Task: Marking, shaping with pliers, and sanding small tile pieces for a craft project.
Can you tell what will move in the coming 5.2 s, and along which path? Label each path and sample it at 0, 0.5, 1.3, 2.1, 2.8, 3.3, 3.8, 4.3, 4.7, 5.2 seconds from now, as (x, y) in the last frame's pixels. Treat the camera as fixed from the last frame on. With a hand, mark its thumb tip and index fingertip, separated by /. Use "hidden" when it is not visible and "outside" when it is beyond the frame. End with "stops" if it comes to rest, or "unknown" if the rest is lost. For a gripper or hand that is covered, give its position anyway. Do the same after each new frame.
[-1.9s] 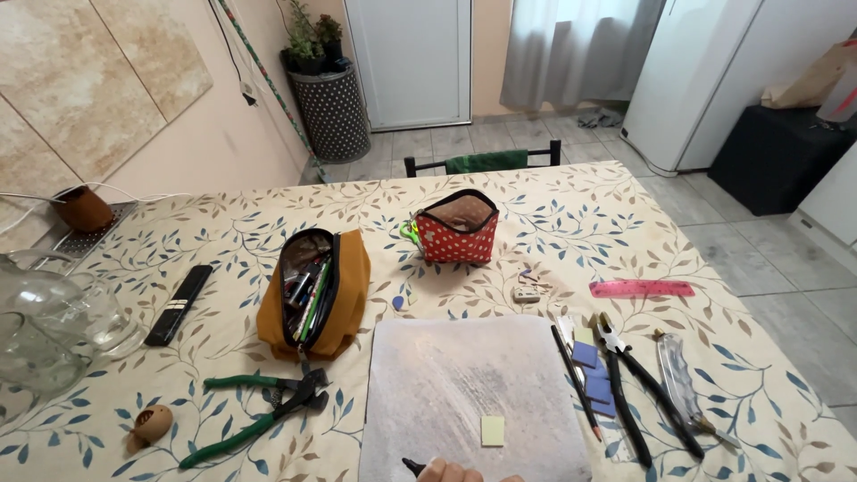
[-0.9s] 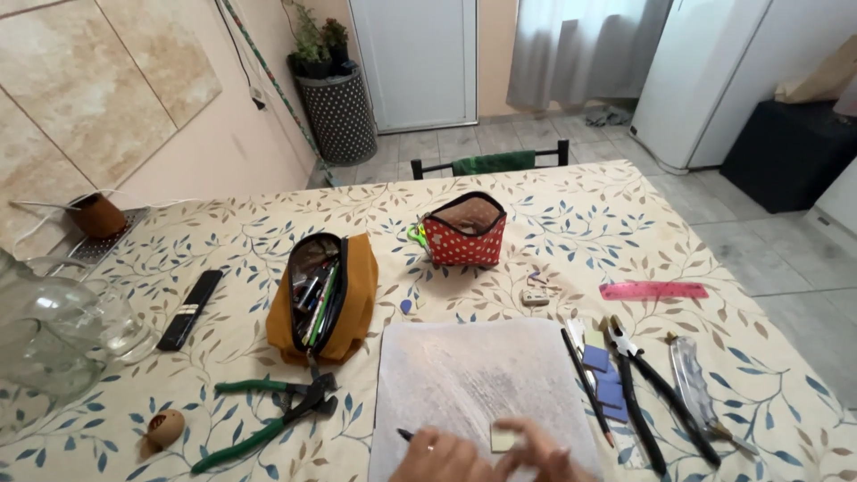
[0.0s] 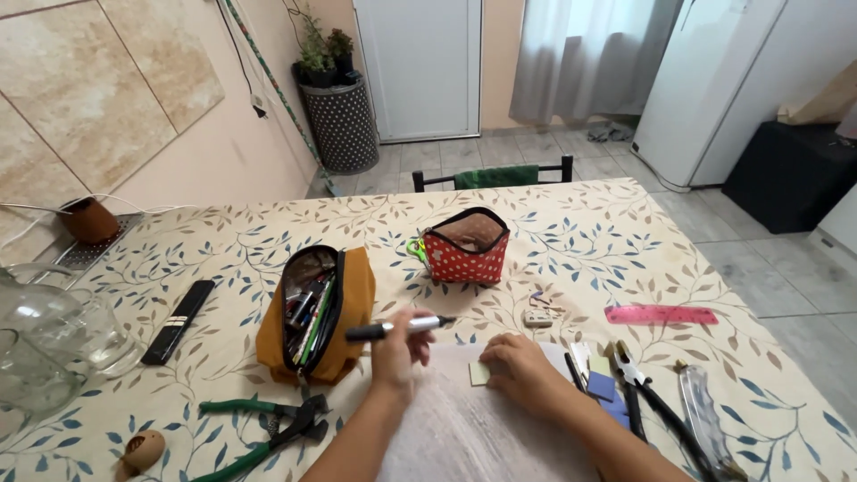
black and silver marker: (399, 327) (428, 335) (439, 337) (441, 339) stops
left hand: (413, 312)/(432, 317) (466, 337)/(461, 339) (478, 349)/(461, 356) (478, 351)/(462, 356) (475, 352)/(461, 359) (475, 351)/(461, 359) (473, 355)/(459, 361) (473, 356)/(459, 362) stops

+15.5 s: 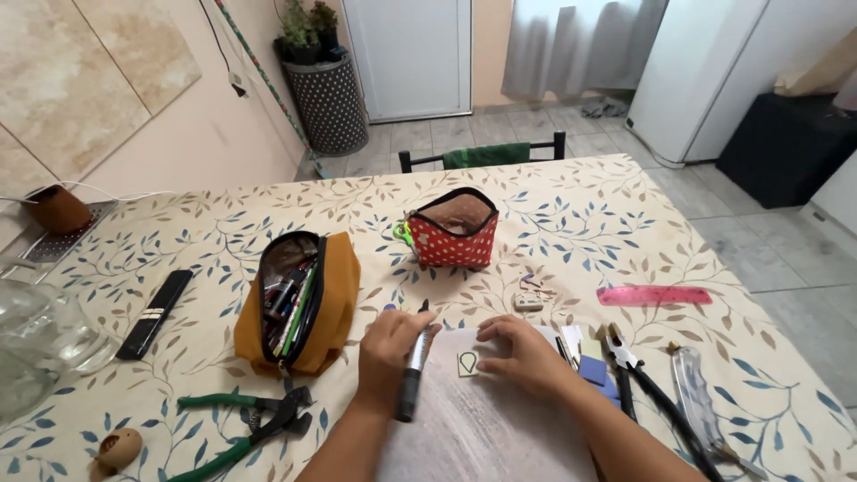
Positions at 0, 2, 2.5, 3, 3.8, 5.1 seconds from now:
black and silver marker: (414, 364) hidden hidden (464, 470) hidden (640, 396)
green-handled tile nippers: (252, 426) (252, 426) (252, 426) (252, 426) (252, 426) (309, 394)
left hand: (440, 326)/(432, 316) (473, 477)/outside unknown

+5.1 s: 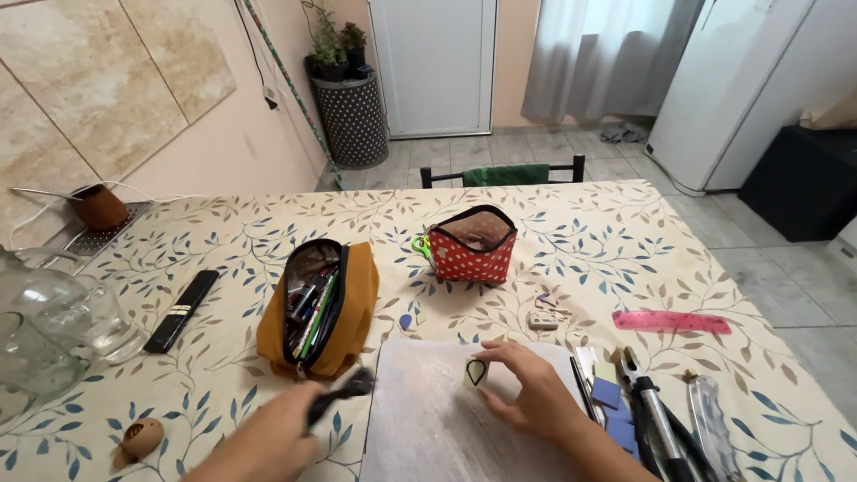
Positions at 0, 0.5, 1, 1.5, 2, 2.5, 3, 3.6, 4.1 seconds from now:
small pale green tile: (475, 371) (474, 386) (475, 388) (474, 387) (474, 387) (469, 382) (461, 384) stops
green-handled tile nippers: (329, 398) (417, 399) stops
left hand: (319, 445)/(337, 415) (391, 431)/(397, 426) (391, 430)/(401, 430) (391, 426)/(399, 427) (392, 427)/(397, 425) (388, 419)/(393, 419) (394, 423)/(395, 423) stops
right hand: (479, 392)/(477, 359) (474, 403)/(467, 367) (476, 406)/(467, 371) (477, 405)/(465, 371) (478, 404)/(466, 370) (473, 400)/(465, 362) (468, 402)/(459, 367) stops

